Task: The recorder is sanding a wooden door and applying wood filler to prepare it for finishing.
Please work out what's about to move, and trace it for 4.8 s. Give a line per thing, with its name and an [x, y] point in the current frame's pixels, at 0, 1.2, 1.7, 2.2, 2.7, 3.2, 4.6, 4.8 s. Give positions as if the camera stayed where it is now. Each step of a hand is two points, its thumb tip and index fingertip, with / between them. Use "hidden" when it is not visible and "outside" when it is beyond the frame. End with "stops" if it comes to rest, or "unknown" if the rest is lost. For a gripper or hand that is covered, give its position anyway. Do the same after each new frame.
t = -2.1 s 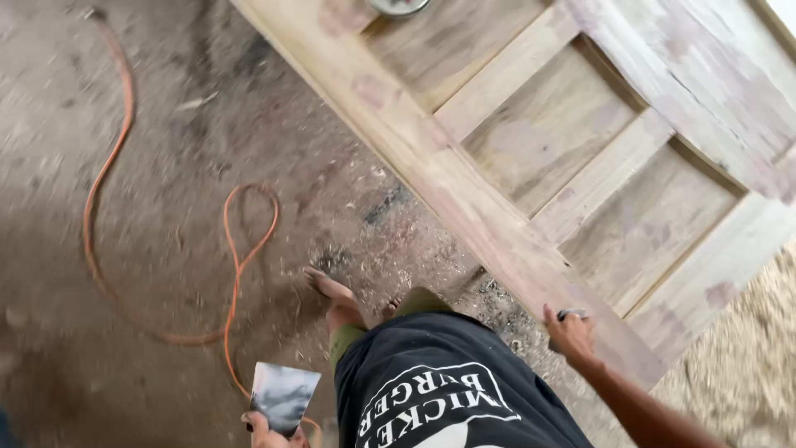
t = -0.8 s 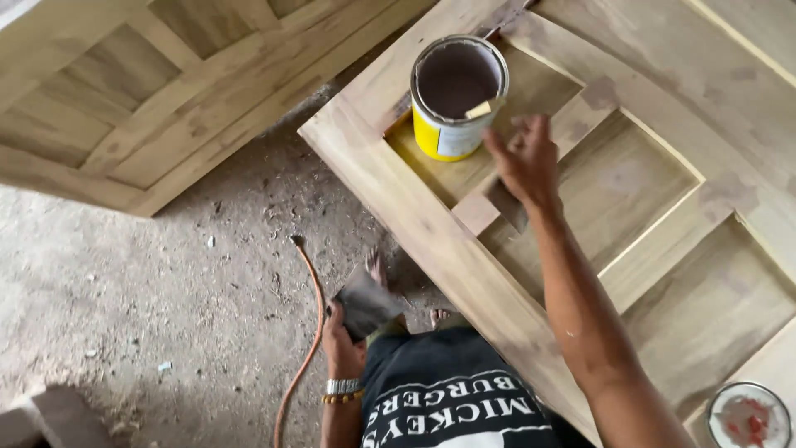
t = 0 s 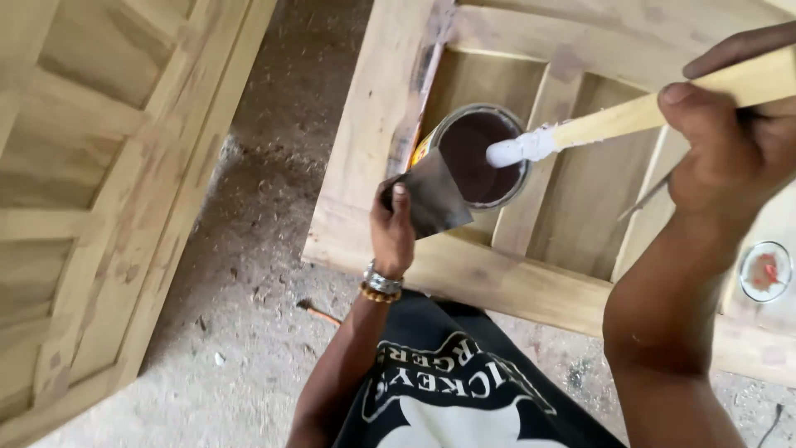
wide metal scraper with a blob of filler: [432, 197] [721, 308] [735, 315] [727, 291] [747, 287] outside outside outside
metal scraper with black grip: [650, 193] [699, 380] [777, 314] [780, 302] [777, 298] outside outside outside
wooden stirring stick: [647, 113] [551, 170] stops
left hand: [401, 188]/[409, 188] [682, 308]/[686, 284] [739, 276]/[741, 296] [723, 261]/[729, 274] [741, 259]/[748, 271] outside/[795, 297] outside outside
right hand: [663, 112]/[675, 102] [719, 394]/[717, 379] [773, 328]/[791, 305] [763, 311]/[776, 289] [780, 322]/[779, 295] outside outside outside

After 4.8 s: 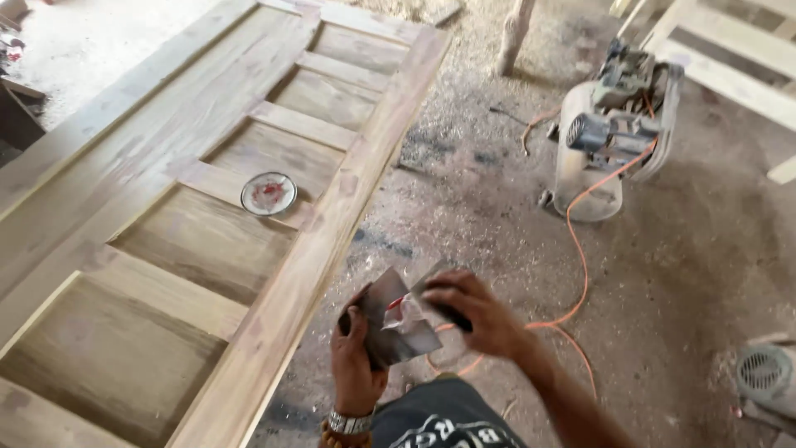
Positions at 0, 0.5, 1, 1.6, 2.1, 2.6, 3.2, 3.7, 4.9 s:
wide metal scraper with a blob of filler: [392, 320] [332, 326] [341, 355] [253, 416] [214, 439] [191, 423] outside outside outside
metal scraper with black grip: [443, 294] [432, 348] [398, 338] [296, 401] outside outside outside [243, 435] outside
left hand: [348, 312]/[364, 290] [313, 336]/[312, 310] [314, 356]/[322, 336] [237, 430]/[250, 394] outside/[189, 416] [162, 440]/[193, 419] outside/[169, 439] outside/[179, 429] outside
right hand: [447, 324]/[430, 301] [440, 391]/[414, 376] [397, 385]/[366, 374] outside/[258, 429] outside outside outside outside outside

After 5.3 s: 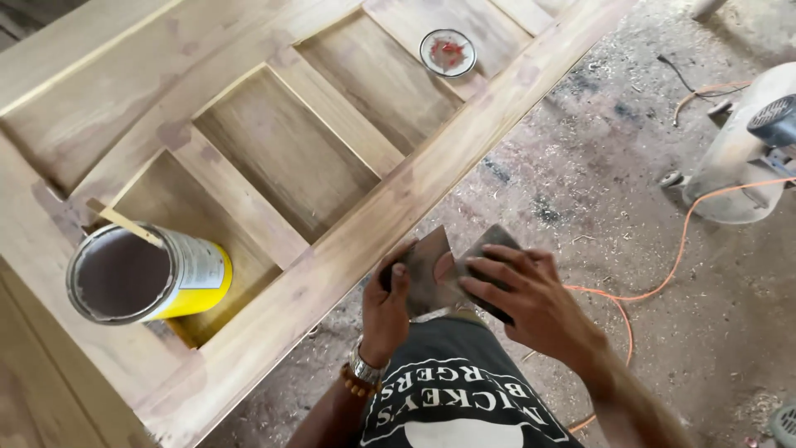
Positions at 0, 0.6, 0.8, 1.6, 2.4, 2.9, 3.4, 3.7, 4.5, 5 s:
wide metal scraper with a blob of filler: [424, 273] [437, 273] [419, 258] [393, 311] [424, 438] outside outside outside outside outside
metal scraper with black grip: [488, 266] [477, 266] [446, 280] [453, 298] outside outside outside outside outside outside
left hand: [404, 262]/[414, 246] [431, 276]/[434, 248] [411, 267]/[410, 242] [373, 310]/[380, 277] outside/[421, 416] outside outside outside outside outside
right hand: [493, 303]/[464, 277] [492, 289]/[463, 264] [465, 307]/[423, 289] [467, 324]/[419, 318] outside outside outside outside outside outside

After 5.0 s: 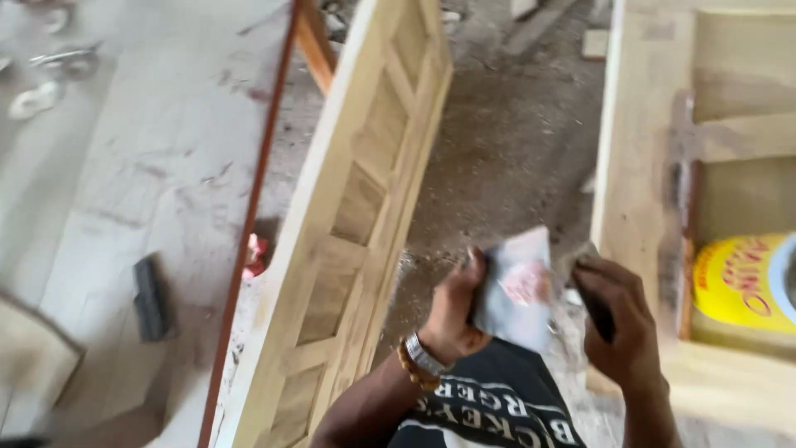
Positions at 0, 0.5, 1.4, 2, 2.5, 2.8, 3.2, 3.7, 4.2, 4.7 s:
wide metal scraper with a blob of filler: [514, 289] [560, 159] [687, 5] [695, 74] [626, 168] [670, 166] [647, 121] [659, 90] [626, 76] [622, 39]
metal scraper with black grip: [590, 294] [619, 159] [713, 88] [686, 121] [618, 216] [605, 239] [613, 261] [614, 232] [598, 195] [653, 188]
left hand: [475, 238]/[510, 231] [548, 153]/[563, 162] outside [716, 56]/[710, 87] [662, 161]/[645, 174] [692, 152]/[686, 165] [666, 107]/[663, 112] [683, 68]/[674, 80] [646, 54]/[636, 62] [636, 14]/[630, 22]
right hand: [576, 292]/[574, 270] [610, 181]/[612, 146] [669, 127]/[700, 64] [640, 118]/[690, 87] [587, 211]/[635, 204] [587, 235]/[614, 219] [597, 252]/[619, 248] [604, 234]/[620, 230] [578, 185]/[606, 182] [626, 183]/[656, 175]

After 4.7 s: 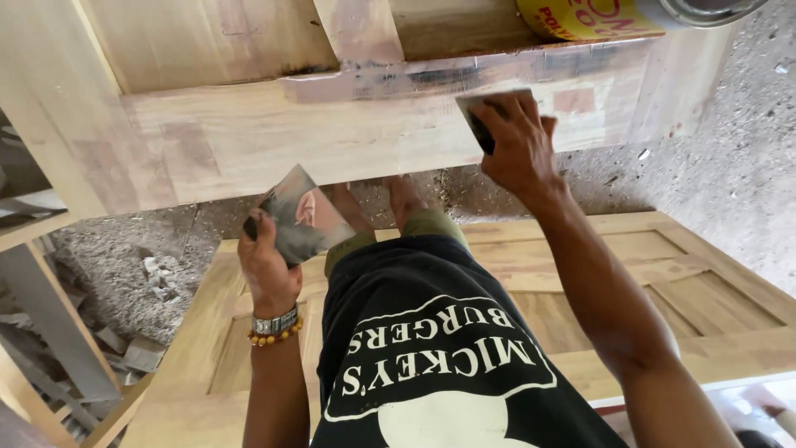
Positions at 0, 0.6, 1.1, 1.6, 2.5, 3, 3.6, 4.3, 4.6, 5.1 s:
wide metal scraper with a blob of filler: [301, 217] [269, 225] [199, 225] [265, 222] [304, 157] [220, 150] [147, 172] [277, 234] [255, 236] [198, 234]
metal scraper with black grip: [494, 116] [458, 127] [414, 135] [278, 255] [340, 174] [252, 177] outside outside outside [280, 2]
left hand: [264, 214]/[271, 213] [228, 220]/[244, 226] [147, 221]/[175, 222] [227, 201]/[257, 190] [283, 151]/[306, 133] [155, 130]/[204, 122] [94, 195]/[125, 173] [232, 252]/[251, 232] [210, 255]/[226, 227] [150, 244]/[177, 226]
right hand: [489, 151]/[473, 114] [479, 150]/[452, 120] [432, 158]/[411, 124] [281, 292]/[251, 271] [333, 210]/[312, 176] [253, 232]/[220, 202] [416, 54]/[360, 51] [450, 20]/[382, 27] outside [319, 17]/outside

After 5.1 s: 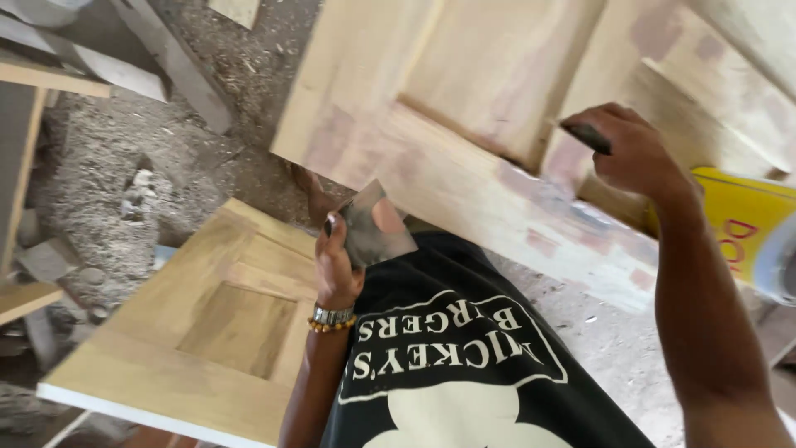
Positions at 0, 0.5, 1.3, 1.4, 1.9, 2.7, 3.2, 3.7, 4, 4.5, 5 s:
wide metal scraper with a blob of filler: [372, 225] [274, 132] outside outside outside hidden hidden hidden hidden hidden hidden
metal scraper with black grip: [582, 134] [306, 149] [428, 64] outside outside hidden outside outside outside outside hidden
left hand: [334, 213]/[353, 208] [240, 80]/[277, 97] outside outside outside unknown
right hand: [604, 159]/[572, 121] [294, 181]/[288, 135] [411, 85]/[443, 40] outside unknown

